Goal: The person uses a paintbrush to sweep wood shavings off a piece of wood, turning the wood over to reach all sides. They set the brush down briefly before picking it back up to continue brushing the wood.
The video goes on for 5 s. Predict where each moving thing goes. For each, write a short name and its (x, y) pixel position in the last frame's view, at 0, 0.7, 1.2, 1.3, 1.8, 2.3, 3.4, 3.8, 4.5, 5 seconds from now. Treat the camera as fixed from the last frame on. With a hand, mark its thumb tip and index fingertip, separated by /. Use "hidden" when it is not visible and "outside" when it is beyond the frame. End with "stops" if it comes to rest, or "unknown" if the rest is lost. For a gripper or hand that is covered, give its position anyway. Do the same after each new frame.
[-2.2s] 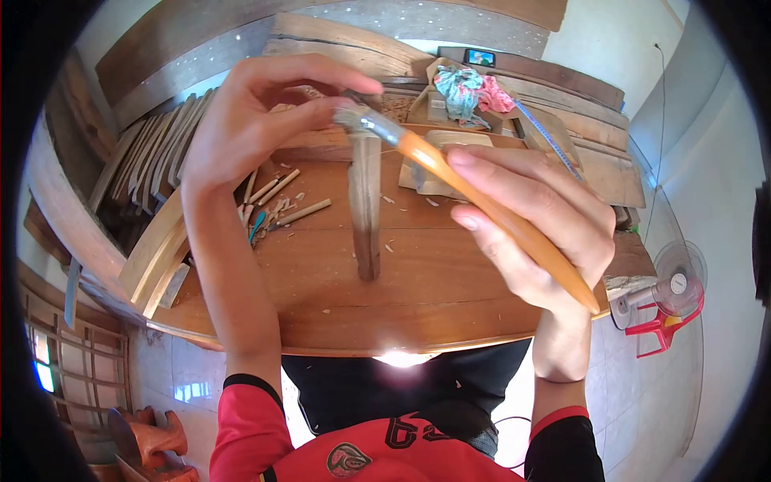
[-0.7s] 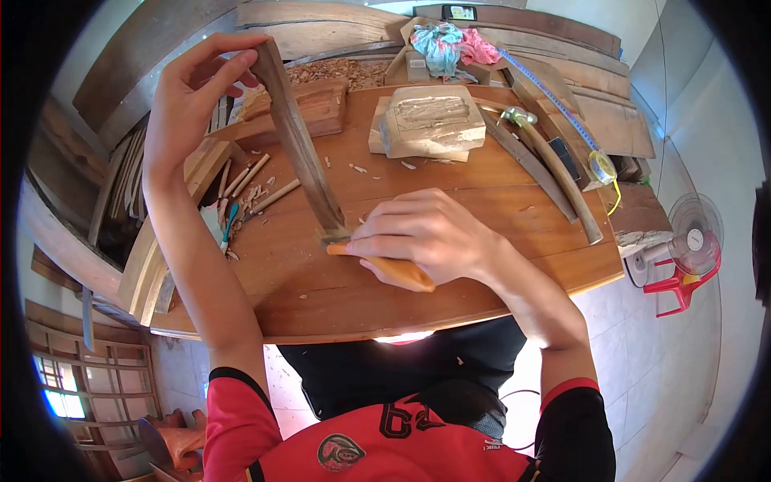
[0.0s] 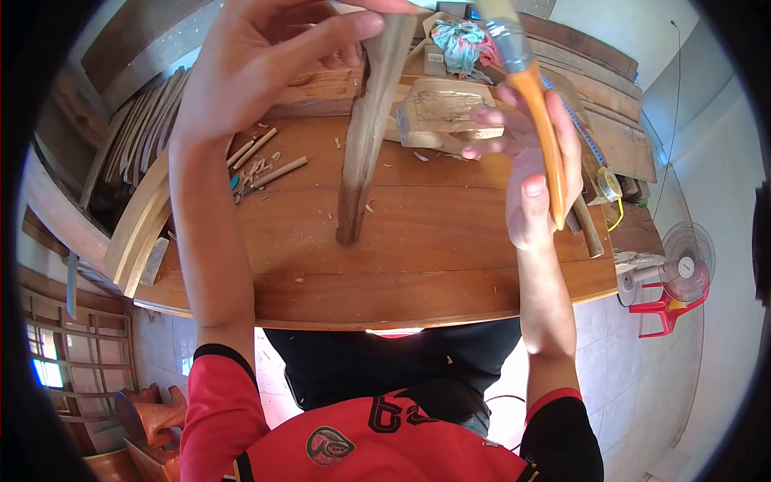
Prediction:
orange-handled paintbrush: (530, 90) (403, 221) (427, 142) (407, 180) (439, 130) (398, 212) (391, 229) (460, 140) (389, 244) (474, 154)
long dark tapered piece of wood: (367, 130) (335, 121) (359, 146) (350, 121) (346, 134) (345, 122) (339, 127) (359, 139) (323, 124) (370, 148)
left hand: (362, 23)/(382, 5) (298, 14)/(322, 5) (369, 17)/(385, 1) (340, 11)/outside (335, 13)/outside (325, 11)/outside (352, 6)/(340, 0) (371, 26)/(375, 12) (291, 13)/(300, 5) (411, 30)/(410, 30)
right hand: (524, 173)/(521, 93) (419, 221)/(401, 214) (445, 192)/(449, 146) (430, 205)/(419, 177) (462, 190)/(456, 137) (415, 220)/(407, 211) (400, 227)/(392, 222) (438, 205)/(464, 151) (395, 244)/(389, 237) (445, 219)/(480, 157)

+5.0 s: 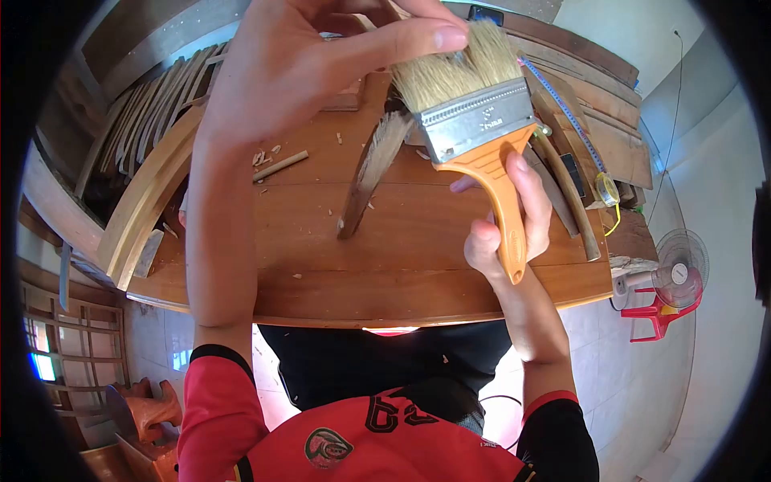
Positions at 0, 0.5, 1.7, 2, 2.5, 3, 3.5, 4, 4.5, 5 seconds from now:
orange-handled paintbrush: (485, 154) (388, 239) (386, 216) (466, 154) (386, 232) (401, 184) (408, 181) (393, 232) (437, 157) (394, 223)
long dark tapered piece of wood: (385, 142) (332, 116) (332, 122) (360, 129) (349, 123) (348, 114) (343, 121) (339, 122) (357, 139) (366, 125)
left hand: (435, 27)/(433, 27) outside (339, 0)/outside (397, 24)/(387, 2) (379, 8)/outside (400, 3)/outside outside outside outside/(371, 8) outside/(395, 7)
right hand: (454, 217)/(492, 157) (394, 239)/(391, 234) (397, 233)/(390, 209) (429, 243)/(458, 150) (390, 245)/(380, 222) (417, 228)/(411, 170) (431, 213)/(422, 167) (400, 240)/(391, 221) (425, 234)/(442, 164) (409, 229)/(404, 215)

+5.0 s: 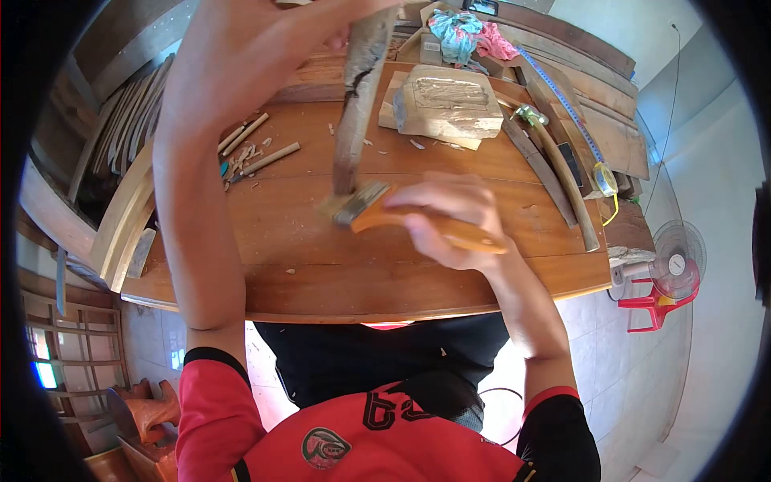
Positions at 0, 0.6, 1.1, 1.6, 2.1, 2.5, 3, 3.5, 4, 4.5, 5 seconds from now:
orange-handled paintbrush: (388, 214) (395, 218) (487, 143) (389, 227) (416, 145) (381, 226) (408, 153) (403, 201) (413, 122) (383, 216) (444, 111)
long dark tapered piece of wood: (357, 111) (343, 108) (383, 120) (364, 103) (346, 140) (338, 106) (335, 151) (363, 100) (334, 115) (329, 96) (366, 105)
left hand: outside outside outside outside (361, 5)/outside outside (356, 12)/outside (373, 19)/outside outside outside (350, 5)/outside
right hand: (404, 220)/(399, 206) (401, 226)/(395, 209) (482, 250)/(504, 146) (400, 225)/(391, 214) (410, 217)/(423, 152) (392, 230)/(383, 220) (409, 212)/(415, 163) (416, 205)/(407, 195) (424, 164)/(426, 127) (393, 211)/(386, 207) (434, 185)/(453, 121)

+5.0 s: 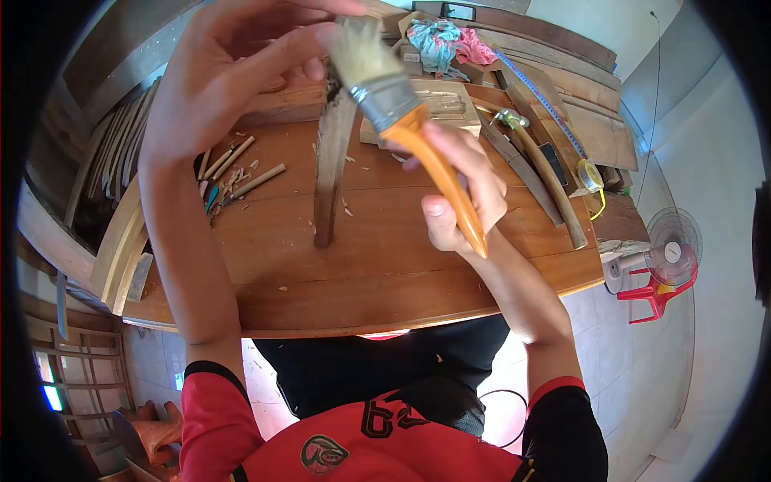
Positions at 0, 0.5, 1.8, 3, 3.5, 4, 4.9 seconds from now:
orange-handled paintbrush: (410, 129) (360, 250) (360, 205) (370, 165) (353, 240) (393, 141) (373, 189)
long dark tapered piece of wood: (336, 130) (292, 127) (297, 127) (297, 164) (288, 128) (301, 146) (302, 132)
left hand: (312, 36)/(335, 17) (258, 22)/(261, 14) (261, 26)/(273, 10) (246, 37)/(266, 13) (259, 29)/(271, 9) (274, 31)/(285, 21) (281, 22)/(289, 12)
right hand: (405, 201)/(420, 137) (368, 243)/(364, 239) (377, 223)/(374, 203) (377, 224)/(391, 166) (369, 246)/(355, 234) (384, 216)/(407, 148) (388, 221)/(390, 184)

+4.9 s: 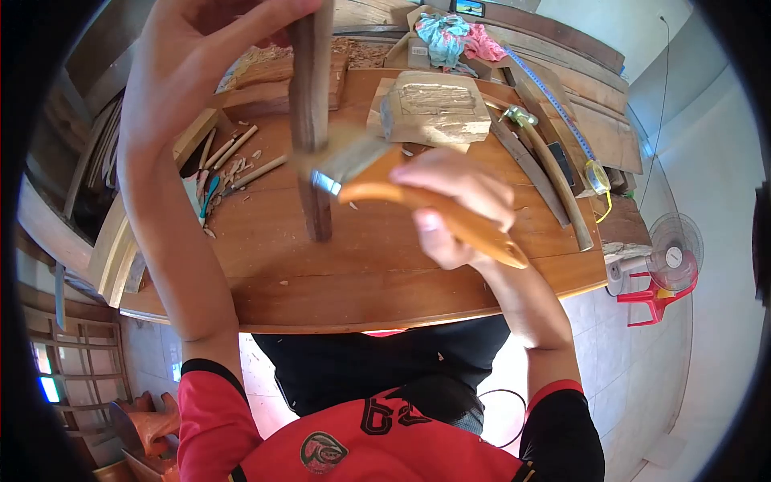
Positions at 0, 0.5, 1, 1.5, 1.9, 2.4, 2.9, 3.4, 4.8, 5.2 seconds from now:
orange-handled paintbrush: (383, 183) (369, 200) (368, 197) (372, 178) (360, 218) (423, 150) (350, 239) (424, 136) (360, 210) (419, 151)
long dark tapered piece of wood: (310, 120) (299, 117) (304, 120) (303, 108) (301, 116) (329, 138) (293, 117) (323, 124) (313, 113) (321, 126)
left hand: (291, 3)/outside (273, 0)/outside (314, 2)/outside (274, 9)/(297, 0) (273, 3)/outside outside (264, 1)/outside outside (335, 5)/outside (350, 18)/outside
right hand: (399, 216)/(401, 178) (391, 225)/(381, 194) (390, 221)/(383, 190) (402, 218)/(395, 175) (381, 235)/(365, 211) (425, 232)/(442, 155) (366, 255)/(351, 235) (412, 216)/(436, 150) (377, 224)/(368, 205) (418, 216)/(435, 159)

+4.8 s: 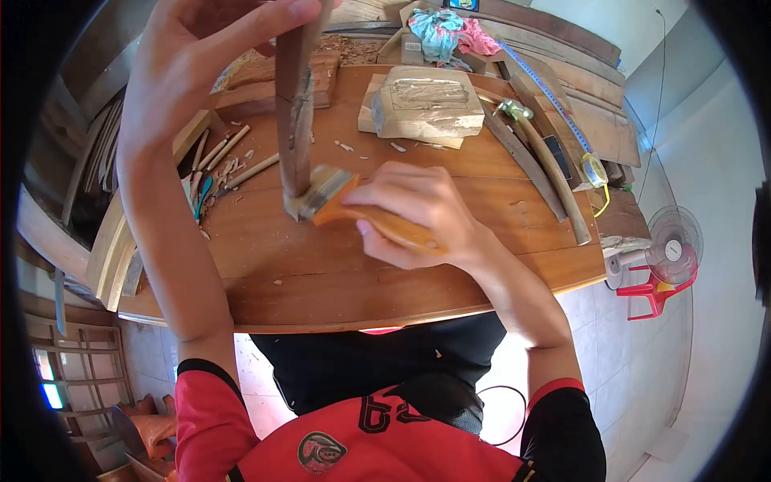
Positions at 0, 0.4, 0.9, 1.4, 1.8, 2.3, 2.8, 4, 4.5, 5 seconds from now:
orange-handled paintbrush: (349, 207) (404, 145) (343, 214) (366, 165) (340, 216) (362, 164) (342, 201) (454, 138) (504, 105) (470, 141)
long dark tapered piece of wood: (295, 111) (303, 123) (295, 111) (300, 91) (293, 110) (303, 87) (282, 105) (326, 117) (322, 117) (260, 139)
left hand: (314, 1)/outside (328, 13)/outside (302, 3)/outside (321, 8)/outside (291, 2)/outside (315, 9)/outside (273, 5)/outside (371, 21)/outside (381, 41)/(390, 55) (362, 115)/(359, 95)
right hand: (367, 222)/(357, 202) (404, 212)/(420, 153) (363, 226)/(351, 210) (375, 220)/(383, 169) (361, 230)/(344, 213) (374, 223)/(381, 165) (364, 225)/(349, 194) (451, 211)/(465, 140) (548, 140)/(512, 84) (523, 145)/(482, 122)

